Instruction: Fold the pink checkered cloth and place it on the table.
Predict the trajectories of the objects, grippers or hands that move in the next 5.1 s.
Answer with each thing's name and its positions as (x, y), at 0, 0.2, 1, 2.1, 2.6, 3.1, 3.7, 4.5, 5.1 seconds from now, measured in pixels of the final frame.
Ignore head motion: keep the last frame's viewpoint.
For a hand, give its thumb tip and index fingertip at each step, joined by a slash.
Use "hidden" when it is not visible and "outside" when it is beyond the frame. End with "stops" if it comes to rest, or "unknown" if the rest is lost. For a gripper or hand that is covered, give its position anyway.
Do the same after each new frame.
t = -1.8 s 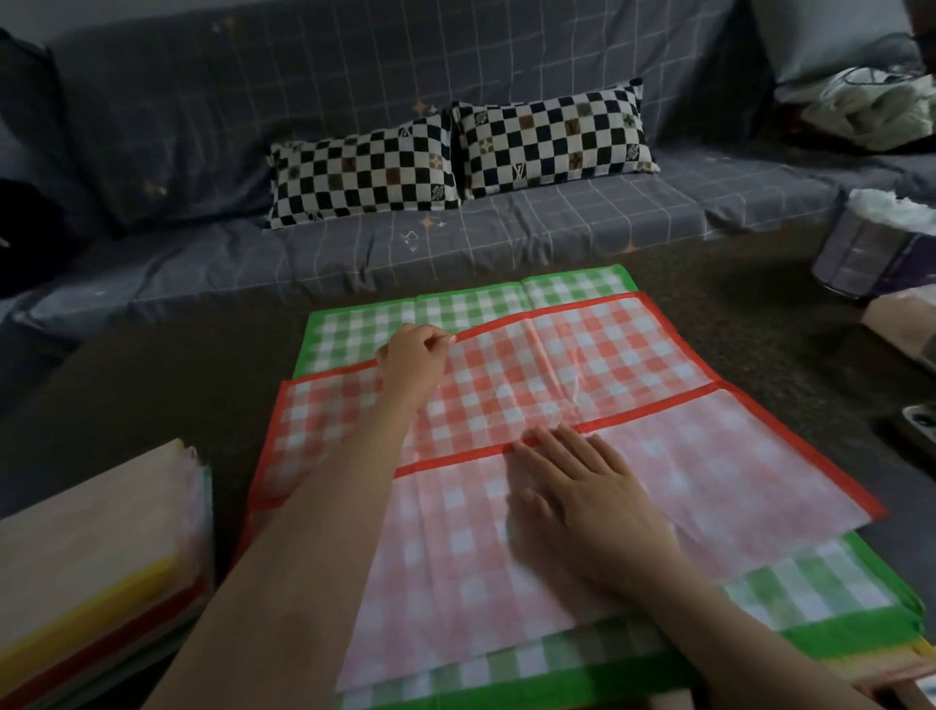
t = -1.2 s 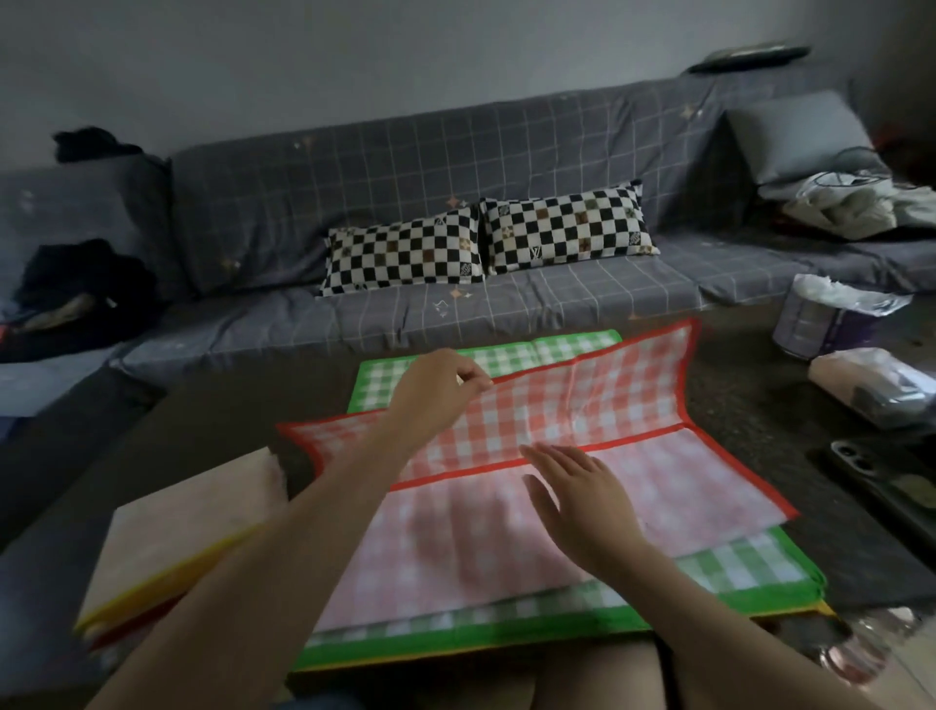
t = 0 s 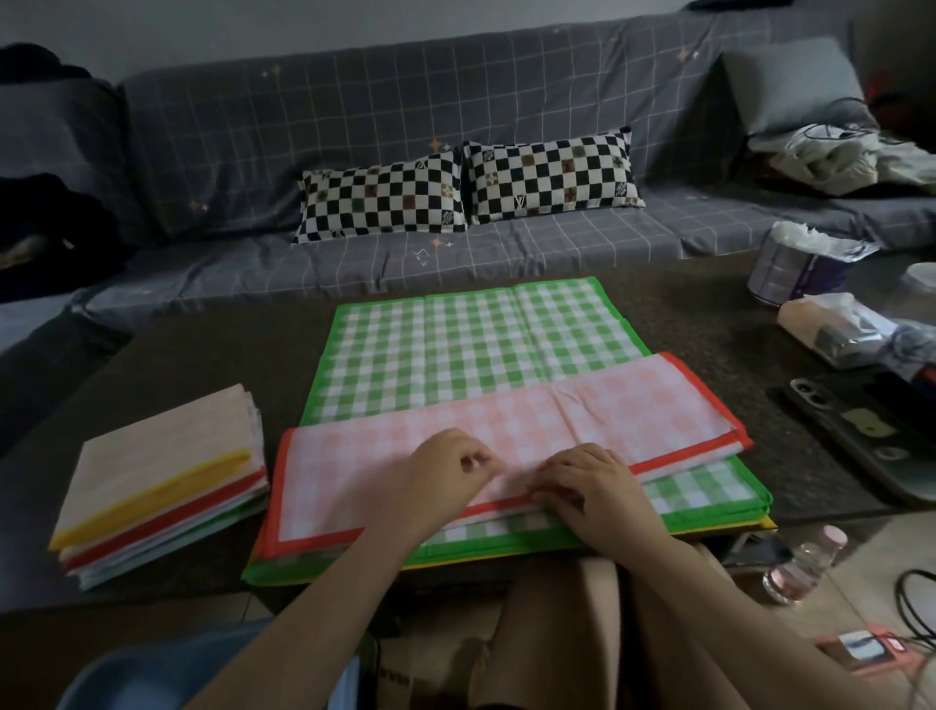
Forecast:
pink checkered cloth with red trim: (505, 447) (506, 449) (506, 455) (505, 460) (504, 459) (524, 450) (519, 447) (559, 430) (585, 433)
left hand: (504, 458)/(504, 466) (480, 414)/(477, 388) (485, 424)/(474, 386) (487, 420)/(475, 381) (483, 421)/(471, 387) (371, 448)/(357, 414) (354, 440)/(339, 426) (409, 315)/(402, 332) (541, 374)/(523, 390)
right hand: (536, 491)/(530, 487) (536, 492)/(529, 488) (499, 409)/(485, 386) (577, 383)/(594, 356) (501, 413)/(502, 378) (503, 412)/(503, 376) (430, 491)/(425, 424) (457, 474)/(461, 418) (565, 429)/(568, 420)

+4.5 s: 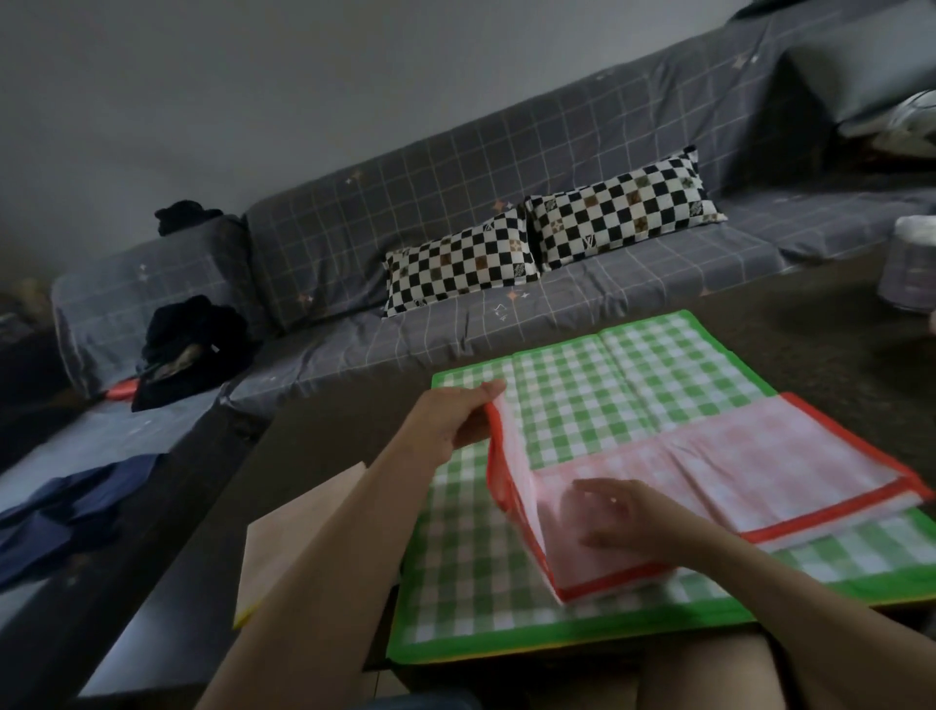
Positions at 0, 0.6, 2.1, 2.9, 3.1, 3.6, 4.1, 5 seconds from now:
pink checkered cloth with red trim: (680, 490) (709, 489) (715, 464) (715, 463) (716, 464) (717, 464) (727, 469) (755, 533)
left hand: (506, 387)/(501, 403) (646, 427)/(630, 446) (686, 486)/(662, 441) (656, 429)/(637, 425) (643, 429)/(632, 430) (646, 422)/(638, 432) (614, 416)/(648, 442) (717, 484)/(690, 447)
right hand: (576, 544)/(570, 482) (686, 488)/(686, 475) (727, 493)/(712, 449) (769, 437)/(775, 426) (783, 431)/(789, 429) (778, 425)/(778, 432) (827, 402)/(794, 430) (761, 473)/(749, 448)

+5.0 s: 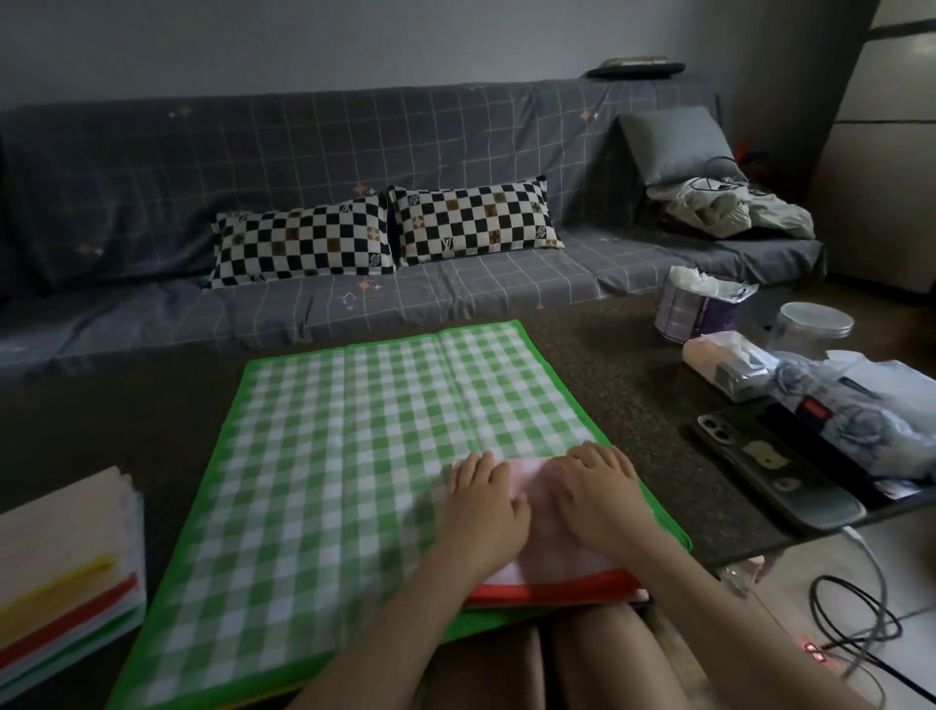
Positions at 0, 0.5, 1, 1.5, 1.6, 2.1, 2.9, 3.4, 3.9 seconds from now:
pink checkered cloth with red trim: (544, 530) (528, 529) (530, 525) (366, 462) (307, 469) outside outside (5, 578) (13, 580)
left hand: (518, 485)/(501, 449) (495, 493)/(468, 448) (482, 460)/(452, 439) (304, 453)/(287, 420) (249, 466)/(202, 423) outside outside outside outside
right hand: (554, 474)/(549, 450) (560, 485)/(583, 445) (565, 480)/(599, 435) (437, 439)/(454, 388) (392, 436)/(409, 379) (114, 469)/(148, 409) (94, 529)/(128, 488) (110, 534)/(133, 488) (117, 553)/(112, 483)

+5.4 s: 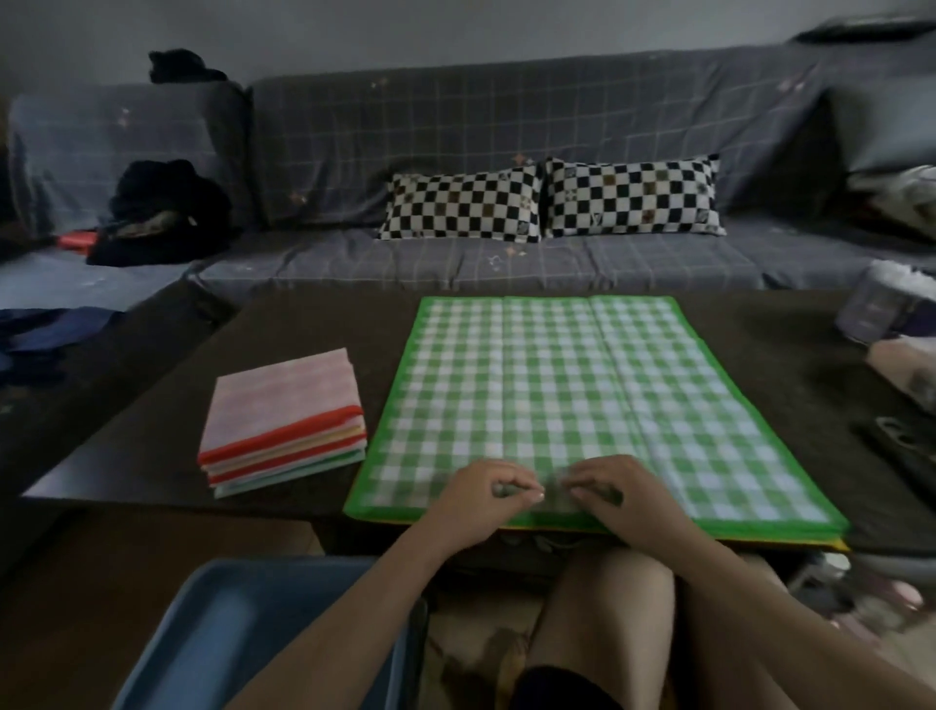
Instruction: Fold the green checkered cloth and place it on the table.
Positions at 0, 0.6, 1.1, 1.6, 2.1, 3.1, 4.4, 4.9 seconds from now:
green checkered cloth: (563, 395) (563, 395) (558, 397) (562, 405) (565, 445) (563, 446) (560, 436) (574, 439)
left hand: (543, 490)/(545, 489) (553, 523)/(550, 504) (553, 496)/(556, 503) (576, 437)/(562, 448) (542, 358)/(535, 367) (550, 424)/(541, 389) (552, 425)/(543, 391) (465, 434)/(457, 398)
right hand: (570, 495)/(559, 483) (584, 524)/(579, 500) (585, 494)/(582, 497) (625, 441)/(645, 453) (587, 367)/(594, 367) (587, 428)/(586, 398) (575, 428)/(584, 392) (577, 428)/(584, 391)

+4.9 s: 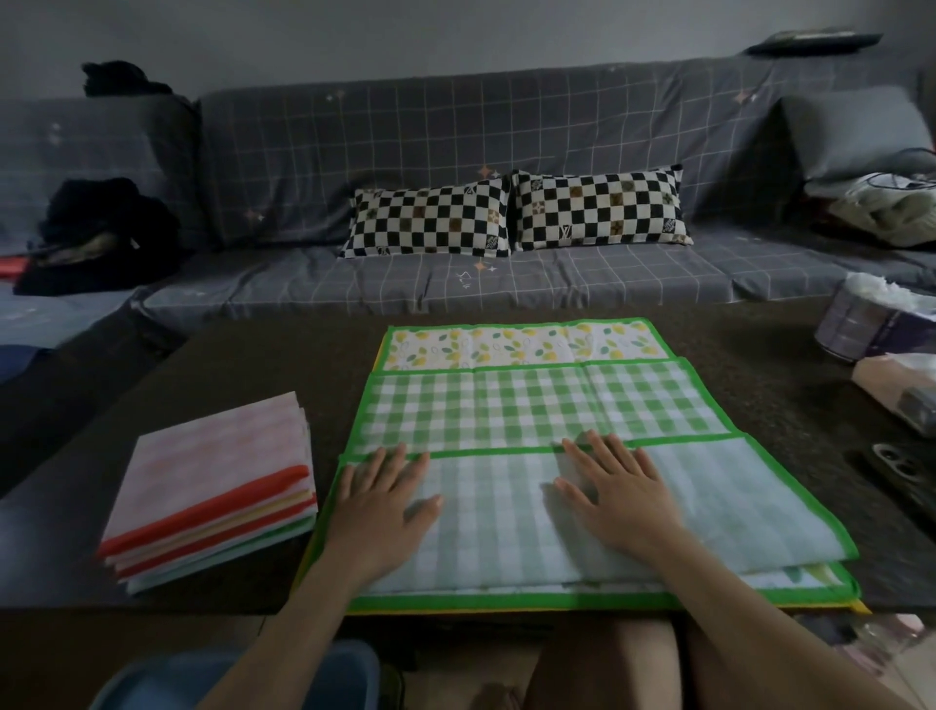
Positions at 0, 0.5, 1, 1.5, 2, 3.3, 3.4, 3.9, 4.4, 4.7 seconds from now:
green checkered cloth: (556, 468) (553, 466) (544, 471) (542, 468) (566, 455) (569, 514) (569, 514) (569, 513) (560, 517) (561, 525)
left hand: (434, 489)/(424, 444) (464, 450)/(459, 429) (486, 367)/(484, 357) (495, 356)/(488, 358) (504, 332)/(494, 336) (507, 568)/(493, 571) (511, 568)/(491, 572) (557, 466)/(551, 432) (560, 468)/(555, 428) (562, 470)/(556, 426)
right hand: (560, 475)/(566, 430) (564, 448)/(563, 412) (563, 367)/(562, 351) (568, 349)/(572, 349) (619, 324)/(614, 322) (645, 566)/(654, 570) (644, 570)/(656, 571) (632, 561)/(648, 559) (576, 456)/(570, 425) (641, 457)/(649, 421)

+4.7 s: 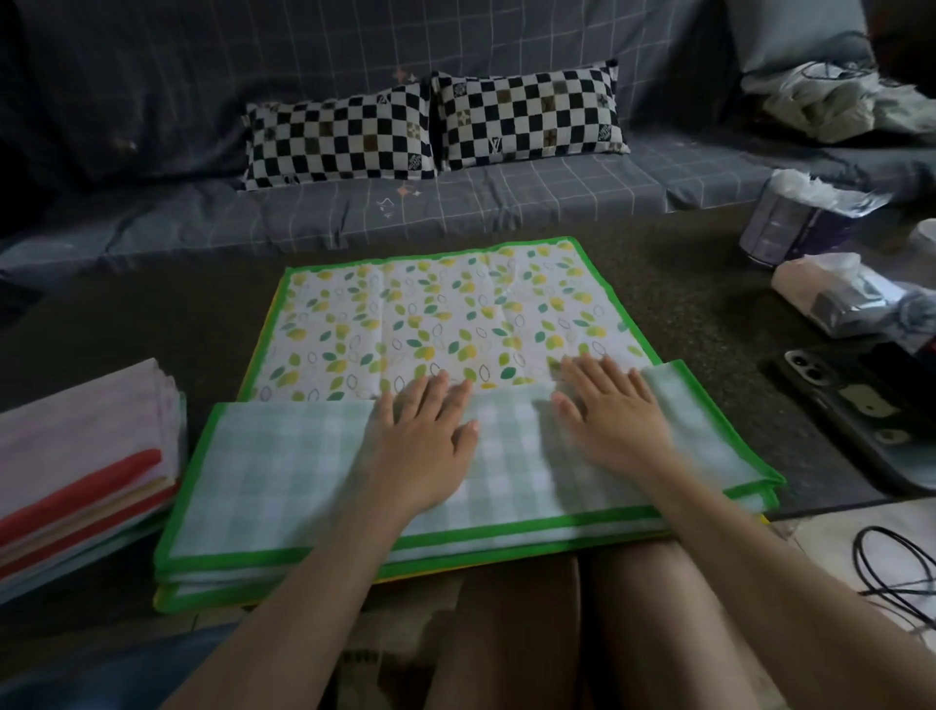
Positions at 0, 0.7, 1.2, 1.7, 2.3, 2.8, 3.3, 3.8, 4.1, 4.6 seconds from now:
green checkered cloth: (475, 471) (471, 468) (482, 460) (496, 456) (499, 460) (505, 459) (576, 462) (574, 454) (570, 454) (596, 424)
left hand: (471, 414)/(465, 367) (472, 413)/(465, 368) (405, 421)/(401, 376) (324, 429)/(314, 388) (287, 433)/(270, 412) (283, 343)/(278, 352) (459, 307)/(431, 331) (536, 371)/(510, 394) (504, 394)/(497, 386) (514, 422)/(511, 394)
right hand: (556, 391)/(566, 350) (569, 381)/(581, 337) (457, 414)/(466, 367) (454, 415)/(465, 364) (370, 511)/(383, 414) (366, 533)/(383, 418) (519, 406)/(505, 397) (538, 466)/(554, 422) (535, 462)/(530, 437) (620, 413)/(594, 390)

